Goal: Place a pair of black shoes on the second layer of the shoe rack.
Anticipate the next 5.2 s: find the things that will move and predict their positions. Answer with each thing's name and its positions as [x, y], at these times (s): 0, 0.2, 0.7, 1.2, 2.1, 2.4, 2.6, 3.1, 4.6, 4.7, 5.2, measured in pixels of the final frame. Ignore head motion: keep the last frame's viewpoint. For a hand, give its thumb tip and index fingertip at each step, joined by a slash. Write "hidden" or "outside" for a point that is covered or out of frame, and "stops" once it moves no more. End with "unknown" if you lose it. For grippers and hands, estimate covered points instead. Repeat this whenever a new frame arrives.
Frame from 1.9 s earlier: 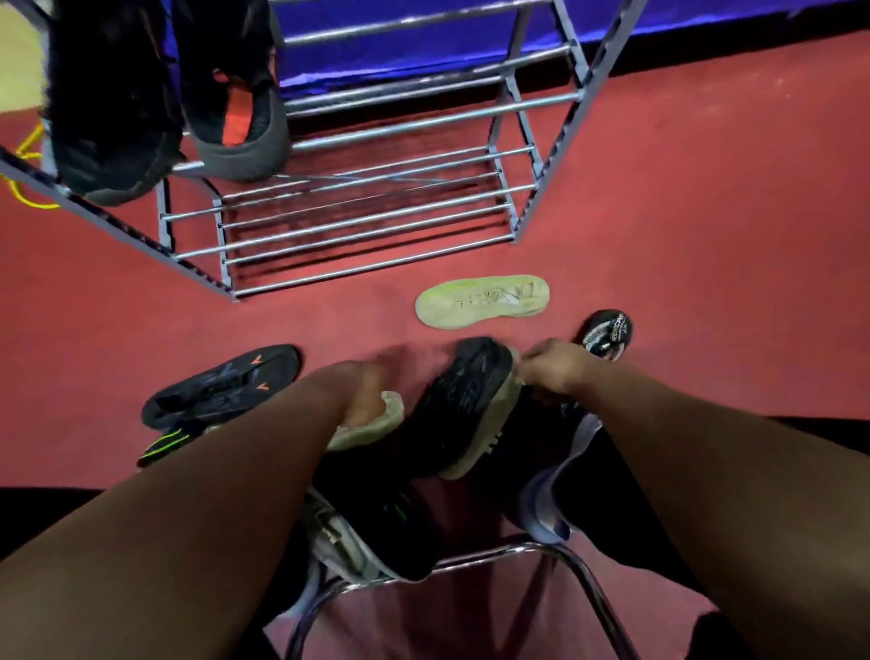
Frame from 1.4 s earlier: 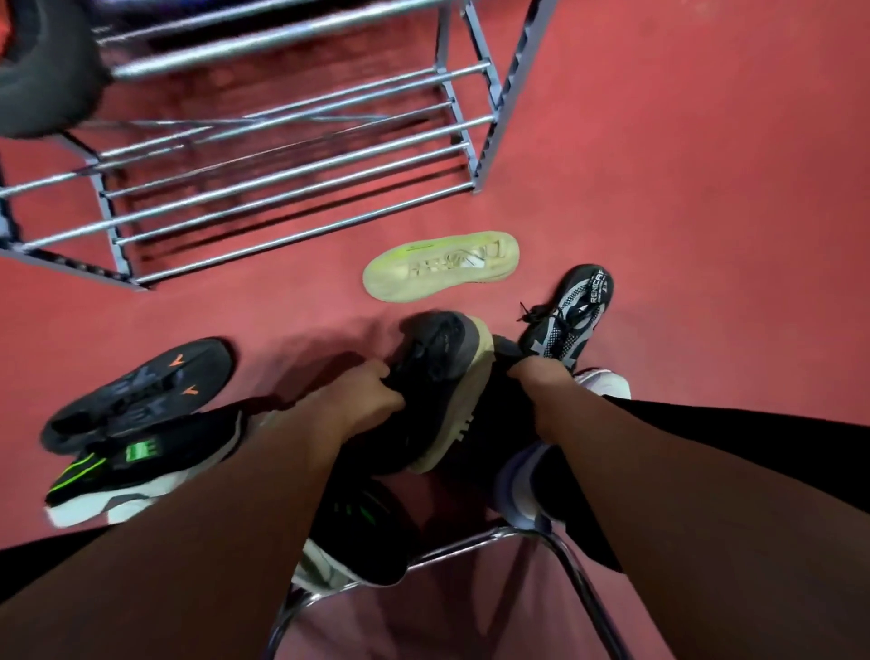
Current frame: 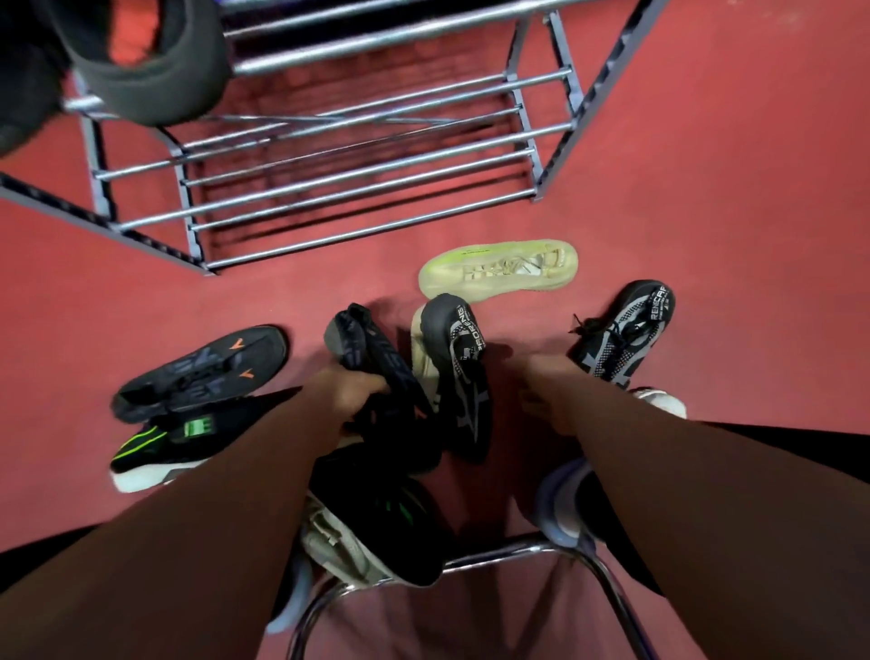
black shoe with orange V marks: [385, 381] [385, 380] [333, 388] [147, 444] [99, 450] [11, 492] outside hidden outside outside outside
black shoe with orange V marks: [201, 373] [201, 373] [201, 373] [201, 373] [192, 365] [248, 363] [303, 372] [722, 350] outside outside outside
black sneaker with grey-white pattern: [458, 374] [457, 374] [483, 378] [457, 357] stops
left hand: [394, 388]/[390, 388] [393, 392]/[396, 380] [335, 418]/[340, 398] [181, 478]/[186, 457] [157, 478]/[168, 468] [103, 488]/[110, 490] [108, 550]/[121, 536] outside/[264, 519] [444, 82]/[448, 83] [433, 65]/[438, 59] [434, 40]/[444, 46]
right hand: [503, 372]/[503, 378] [466, 366]/[458, 343] [514, 341]/[513, 333] [316, 358]/[322, 334] [243, 347]/[240, 333] [285, 349]/[283, 335] [381, 342]/[369, 334] outside/[823, 295] [593, 30]/[564, 52] [594, 42]/[567, 58] [610, 25]/[583, 40]

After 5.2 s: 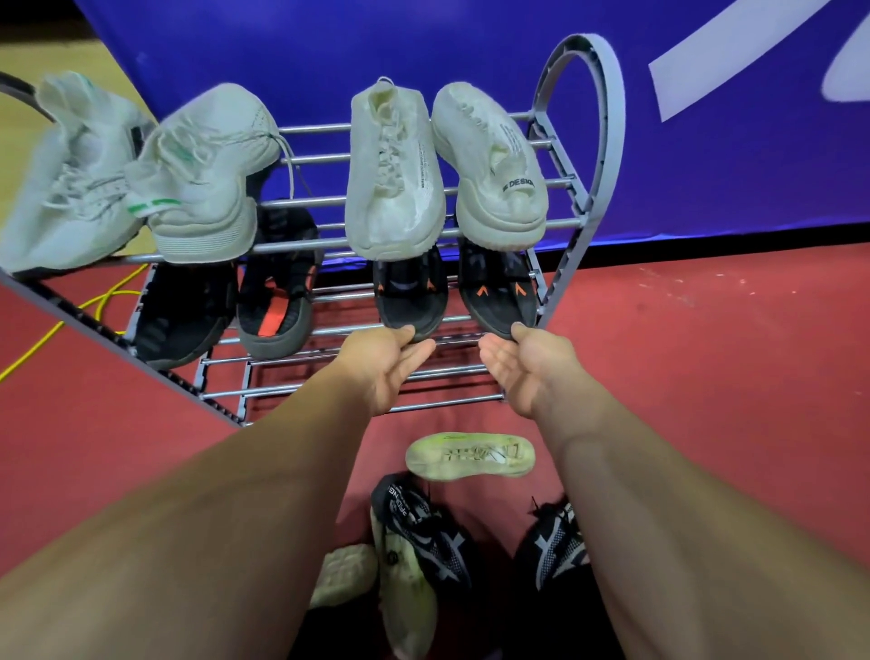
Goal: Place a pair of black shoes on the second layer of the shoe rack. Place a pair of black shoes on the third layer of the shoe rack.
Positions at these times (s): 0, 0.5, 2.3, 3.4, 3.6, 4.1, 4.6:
black shoe with orange V marks: [411, 293] [407, 273] stops
black sneaker with green stripes and white sole: hidden hidden [159, 588] [140, 593] [136, 594] [123, 606] [119, 554]
black sneaker with green stripes and white sole: hidden hidden outside outside outside [280, 612] [328, 550]
left hand: [415, 332]/[421, 334] [372, 388]/[374, 393] [200, 593]/[193, 609] [172, 618]/[151, 618] [149, 617]/[138, 619] [96, 627]/[120, 612] [63, 612]/[102, 567]
right hand: [507, 333]/[499, 333] [458, 348]/[448, 362] outside/[288, 657] [276, 639]/[271, 646] [264, 632]/[272, 625] [304, 578]/[331, 557] [368, 528]/[376, 509]

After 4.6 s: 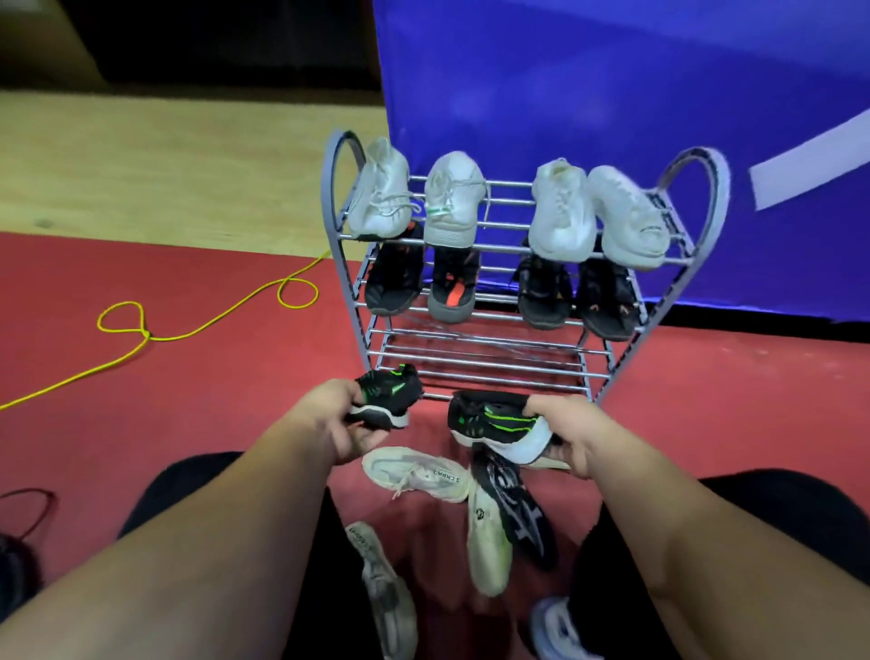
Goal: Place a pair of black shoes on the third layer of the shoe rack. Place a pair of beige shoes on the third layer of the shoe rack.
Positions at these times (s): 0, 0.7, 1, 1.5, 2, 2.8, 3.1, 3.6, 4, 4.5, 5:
black sneaker with green stripes and white sole: [385, 395] [400, 358] [405, 352] [399, 342] [399, 348] [394, 344] stops
black sneaker with green stripes and white sole: [499, 425] [484, 369] [466, 358] [449, 342] stops
left hand: [360, 413]/[372, 401] [380, 395]/[388, 380] [391, 377]/[395, 360] [387, 348]/[389, 332] [395, 376]/[394, 369] [391, 362]/[394, 357] [391, 359]/[394, 357] [400, 354]/[405, 363] [444, 403]/[444, 404] [502, 435]/[493, 425] [437, 435]/[444, 433]
right hand: [522, 420]/[522, 418] [501, 403]/[490, 393] [483, 386]/[472, 372] [457, 344]/[454, 338] [449, 366]/[459, 352] [447, 360]/[458, 348] [448, 361]/[459, 348] [456, 364]/[462, 354] [508, 399]/[504, 398] [624, 469]/[620, 472] [541, 453]/[535, 456]

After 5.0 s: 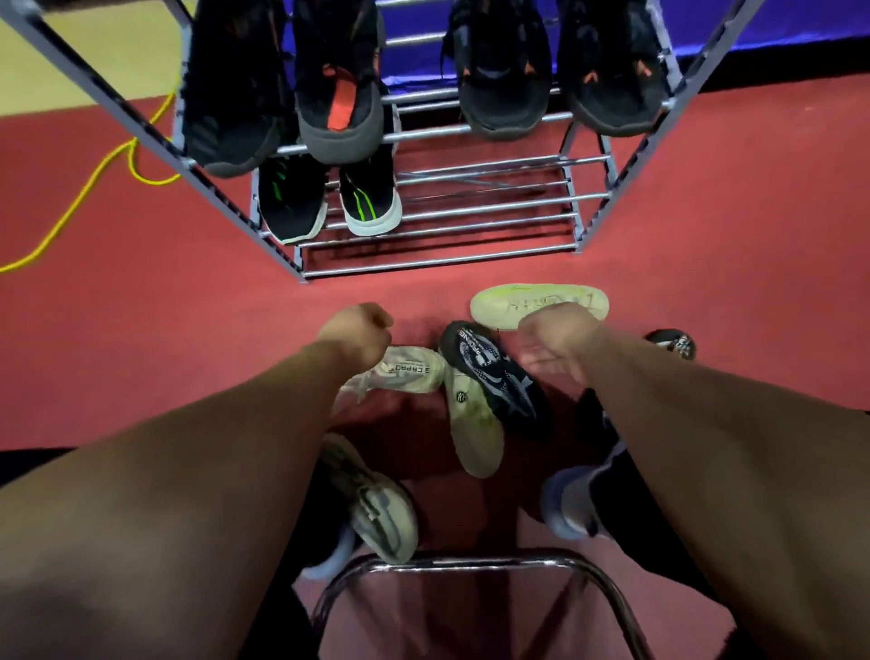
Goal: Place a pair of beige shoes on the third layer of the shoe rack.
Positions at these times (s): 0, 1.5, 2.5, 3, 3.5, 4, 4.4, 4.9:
beige sneaker with grey panels: [371, 501] [371, 501] [396, 511] [374, 487] [358, 430] [478, 364] [464, 326] [475, 289]
beige sneaker with grey panels: [398, 370] [371, 373] [358, 369] [376, 347] [488, 297] [609, 265] [551, 303] [562, 271]
left hand: [382, 337]/[394, 328] [316, 399]/[316, 408] [333, 444]/[324, 438] [320, 437]/[318, 431] [298, 383]/[307, 381] [398, 272]/[422, 253] [413, 215]/[423, 239] [546, 310]/[545, 312]
right hand: [528, 330]/[521, 334] [380, 364]/[392, 366] [379, 367]/[386, 376] [379, 337]/[386, 340] [516, 289]/[519, 300] [695, 297]/[662, 296] [597, 314]/[575, 307] [593, 293]/[583, 291]

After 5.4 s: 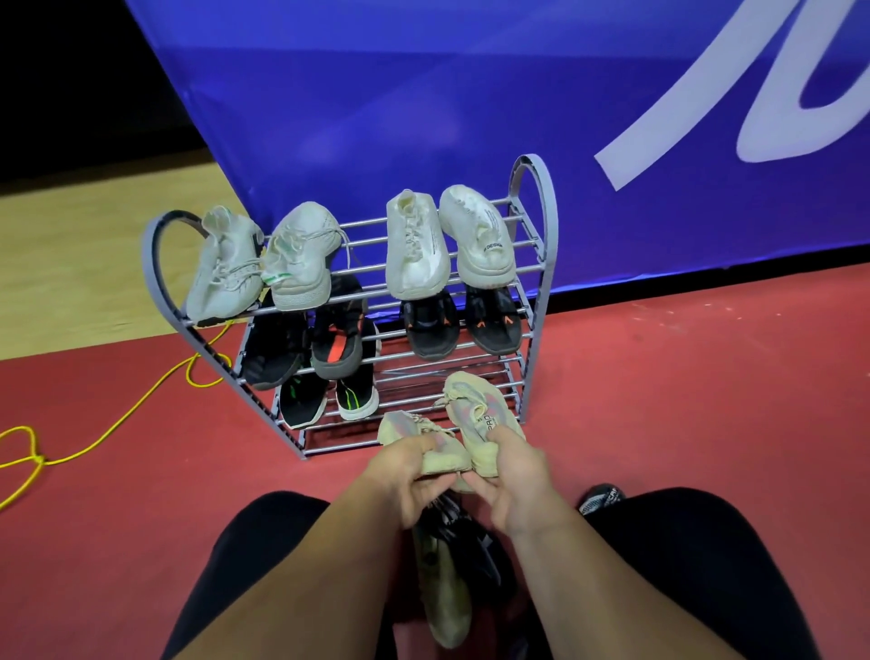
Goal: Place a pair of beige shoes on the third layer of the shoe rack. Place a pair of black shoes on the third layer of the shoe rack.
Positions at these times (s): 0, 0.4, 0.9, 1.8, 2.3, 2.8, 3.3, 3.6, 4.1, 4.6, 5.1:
beige sneaker with grey panels: [421, 441] [431, 436] [425, 416] [434, 380] stops
beige sneaker with grey panels: [483, 419] [488, 421] [487, 409] [484, 374] [492, 376] [490, 369] stops
black sneaker with grey-white pattern: [469, 544] [469, 544] [469, 544] [469, 544] [469, 544] [469, 544] [463, 555] [462, 553] [474, 530] [477, 524] [487, 504]
black sneaker with grey-white pattern: [598, 499] [598, 499] [598, 499] [598, 499] [598, 499] [598, 499] [598, 499] [598, 499] [583, 527] [558, 503] [558, 482]
left hand: [447, 445]/[448, 449] [449, 447]/[456, 443] [430, 449]/[437, 443] [440, 388]/[430, 376] [443, 397]/[430, 374] [423, 474]/[428, 478] [432, 482]/[429, 487] [448, 494]/[443, 484] [495, 491]/[490, 505] [496, 532]/[483, 513] [507, 532]/[504, 528]
right hand: [484, 435]/[485, 439] [489, 434]/[494, 439] [493, 424]/[491, 430] [477, 372]/[496, 373] [494, 380]/[507, 376] [516, 459]/[514, 464] [505, 492]/[504, 496] [592, 524]/[593, 529] [567, 539]/[570, 525] [537, 515]/[539, 523] [528, 511]/[527, 511]

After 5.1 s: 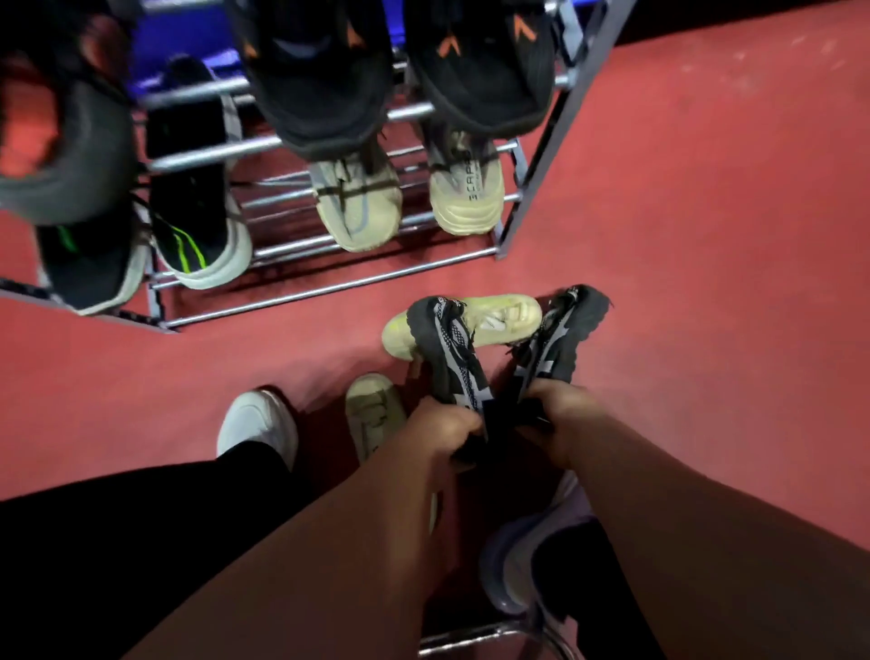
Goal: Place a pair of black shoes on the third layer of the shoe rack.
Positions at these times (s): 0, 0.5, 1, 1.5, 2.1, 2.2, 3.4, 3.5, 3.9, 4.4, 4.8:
black sneaker with grey-white pattern: [453, 367] [382, 344] [359, 283] [384, 275] [402, 261] [403, 253] [391, 267] [391, 267] [394, 265] [376, 305] [370, 280]
black sneaker with grey-white pattern: [555, 347] [471, 383] [454, 284] [456, 258] [456, 252] [453, 248] [462, 251] stops
left hand: [488, 437]/[481, 416] [393, 419]/[393, 382] [362, 317]/[362, 290] [380, 286]/[372, 259] [391, 262]/[392, 243] [391, 256]/[394, 239] [373, 341]/[374, 341] [384, 330]/[390, 335] [381, 275]/[384, 281] [372, 352]/[364, 344] [367, 307]/[355, 297]
right hand: [518, 401]/[513, 395] [520, 402]/[510, 388] [477, 316]/[471, 302] [471, 267]/[467, 257] [470, 252]/[464, 242] [460, 241]/[455, 237] [529, 286]/[527, 293] [521, 283]/[524, 293] [467, 264]/[467, 272] [460, 270]/[456, 270] [462, 275]/[453, 266]

